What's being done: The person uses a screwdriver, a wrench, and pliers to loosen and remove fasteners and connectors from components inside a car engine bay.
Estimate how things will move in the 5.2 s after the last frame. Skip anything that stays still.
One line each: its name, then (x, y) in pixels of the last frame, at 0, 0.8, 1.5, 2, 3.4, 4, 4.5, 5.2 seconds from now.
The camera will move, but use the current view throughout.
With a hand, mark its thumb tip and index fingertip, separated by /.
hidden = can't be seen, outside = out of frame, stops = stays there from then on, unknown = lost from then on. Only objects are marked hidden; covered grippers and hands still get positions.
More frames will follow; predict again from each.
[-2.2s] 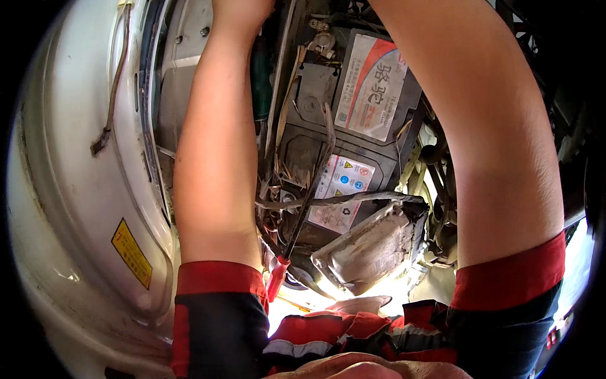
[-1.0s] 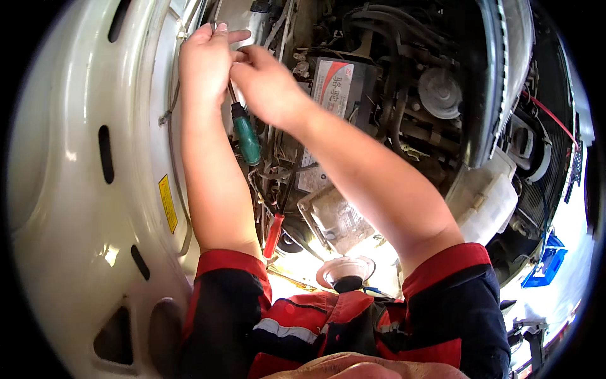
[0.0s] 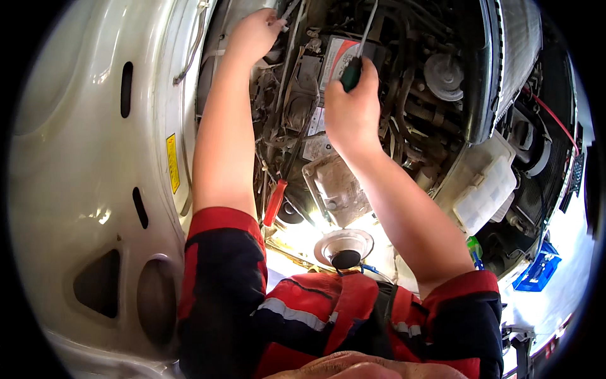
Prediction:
green-handled screwdriver: (357, 63) (363, 30) (364, 34) (364, 41) (356, 43) (355, 32) stops
grey sheathed cable: (288, 11) (275, 2) (282, 3) (288, 2) outside hidden hidden hidden
left hand: (280, 22)/(273, 18) (275, 15)/(275, 15) (267, 24)/(265, 19) (266, 31)/(269, 28) outside (259, 29)/(257, 27) (268, 80)/(265, 68) (248, 79)/(254, 71)
right hand: (338, 83)/(363, 64) (341, 42)/(369, 22) (340, 46)/(368, 24) (338, 50)/(366, 25) (335, 51)/(357, 23) (334, 49)/(357, 21) (331, 45)/(353, 20) (334, 44)/(354, 14)

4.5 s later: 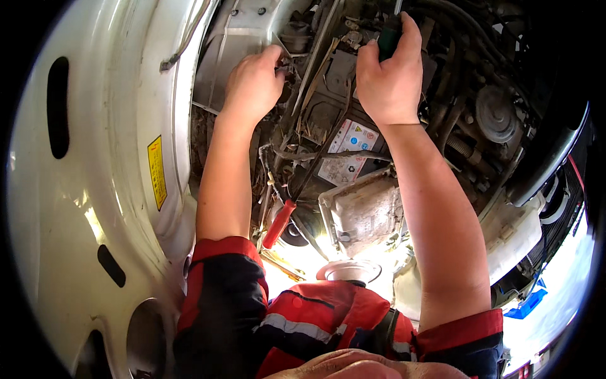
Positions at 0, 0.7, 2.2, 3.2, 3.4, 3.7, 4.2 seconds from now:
green-handled screwdriver: (394, 23) (390, 28) (384, 40) (379, 50) (371, 54) (293, 104) hidden
left hand: (279, 71)/(278, 56) (255, 68)/(264, 59) (272, 88)/(256, 88) (271, 104)/(255, 99) (270, 99)/(257, 94) (266, 99)/(259, 91) (263, 99)/(262, 89)
right hand: (370, 42)/(402, 17) (373, 41)/(406, 10) (371, 41)/(402, 9) (369, 41)/(397, 10) (357, 41)/(378, 10) (270, 65)/(273, 59) (249, 77)/(257, 78)

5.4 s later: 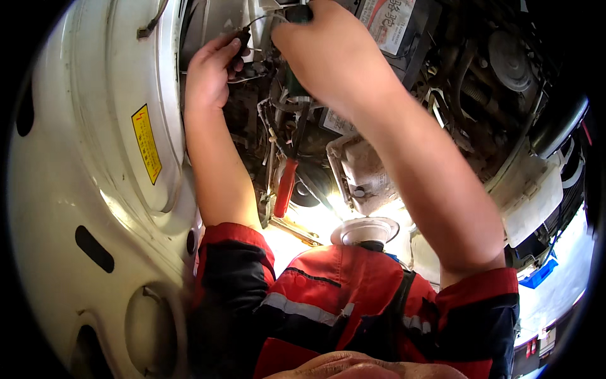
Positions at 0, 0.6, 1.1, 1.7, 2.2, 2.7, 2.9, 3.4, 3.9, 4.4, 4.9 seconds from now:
green-handled screwdriver: (297, 15) (286, 123) (282, 123) (289, 115) (277, 111) (257, 108) (261, 107) (324, 119) (320, 120) (324, 102) (321, 98)
small black electrical connector: (241, 42) (250, 36) (253, 37) (255, 42) (254, 42) (256, 38) (254, 36) (257, 36) (256, 42) stops
left hand: (236, 39)/(244, 34) (243, 21)/(252, 22) (245, 26)/(253, 28) (249, 31)/(259, 31) (245, 32)/(257, 32) (246, 32)/(256, 34) (246, 32)/(256, 34) (260, 44)/(258, 30) (256, 53)/(261, 37) stops
right hand: (286, 42)/(295, 35) (288, 162)/(300, 117) (287, 159)/(295, 117) (299, 160)/(303, 117) (287, 167)/(291, 120) (253, 165)/(266, 113) (255, 164)/(269, 116) (330, 159)/(340, 109) (330, 155)/(332, 114) (347, 149)/(346, 106) (347, 147)/(343, 102)

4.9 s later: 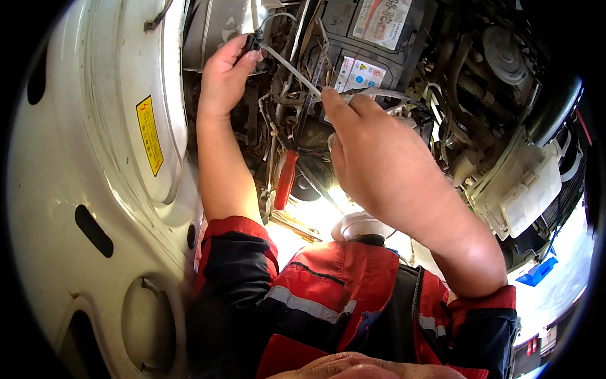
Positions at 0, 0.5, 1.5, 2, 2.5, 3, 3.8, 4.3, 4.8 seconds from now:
green-handled screwdriver: (317, 93) (321, 98) (313, 97) (316, 98) (333, 91) (386, 92) (432, 254) (260, 195) (293, 184)
small black electrical connector: (253, 43) (253, 45) (254, 43) (259, 44) (258, 39) (294, 77) hidden hidden hidden
left hand: (255, 53)/(258, 38) (275, 43)/(258, 37) (262, 48)/(254, 40) (261, 52)/(256, 40) (272, 38)/(258, 31) (308, 79)/(291, 63) (419, 235)/(439, 181) (276, 209)/(272, 202) (294, 178)/(298, 179)
right hand: (344, 139)/(338, 97) (345, 125)/(334, 94) (333, 129)/(328, 97) (336, 130)/(328, 107) (350, 126)/(339, 98) (386, 137)/(397, 79) (417, 307)/(474, 260) (467, 316)/(475, 294) (419, 337)/(432, 322)

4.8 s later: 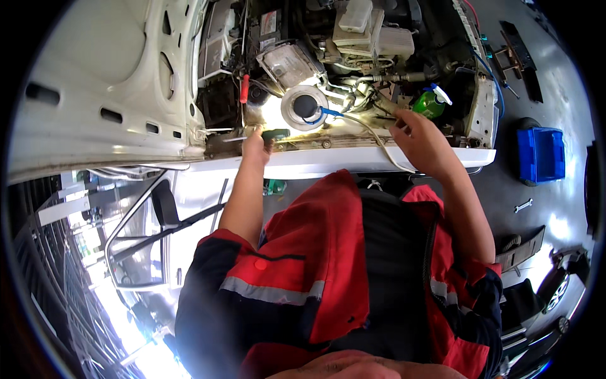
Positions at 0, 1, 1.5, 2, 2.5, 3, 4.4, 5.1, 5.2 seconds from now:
green-handled screwdriver: (262, 135) (276, 150) stops
green tool cart drawer with silver handle: hidden hidden (492, 342) (492, 342) (492, 342) (492, 342) (492, 332) (500, 333) (500, 333)
left hand: (260, 125)/(264, 130) (284, 118)/(278, 120) (338, 141)/(340, 124) (512, 216)/(505, 219) (488, 158)/(485, 149) (545, 175)/(543, 167) (555, 270)/(555, 264) (560, 248)/(561, 241) (557, 263)/(558, 257)
right hand: (394, 128)/(397, 119) (388, 127)/(404, 117) (454, 203)/(451, 200) (520, 248)/(533, 237) (469, 292)/(462, 291) (484, 306)/(478, 304) (495, 327)/(489, 333) (449, 378)/(444, 377) outside/(445, 378)

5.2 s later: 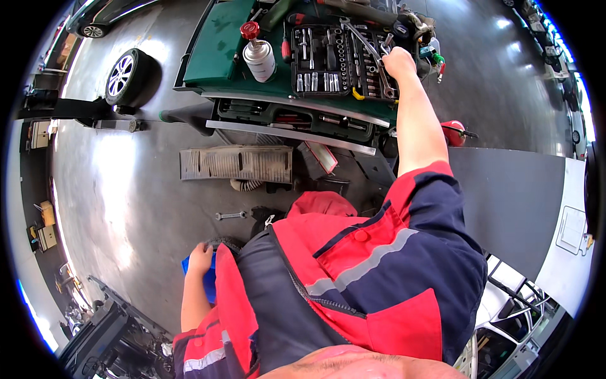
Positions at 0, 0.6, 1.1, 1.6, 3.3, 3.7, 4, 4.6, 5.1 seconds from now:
ratchet wrench with socket: (388, 45) (280, 178) (268, 206) (240, 227) (410, 358) (429, 365) (435, 369) (426, 378) (429, 376)
left hand: (211, 247)/(207, 245) (235, 188)/(241, 143) (237, 207)/(230, 205) (222, 224)/(228, 212) (419, 349)/(416, 347) (438, 360)/(439, 358) (445, 351)/(447, 348) (443, 360)/(444, 359) (439, 364)/(439, 364)
right hand: (385, 56)/(391, 58) (278, 186)/(267, 183) (277, 209)/(256, 194) (249, 230)/(237, 220) (411, 357)/(412, 351) (427, 365)/(426, 364) (431, 368)/(430, 368) (424, 377)/(423, 378) (429, 376)/(428, 375)

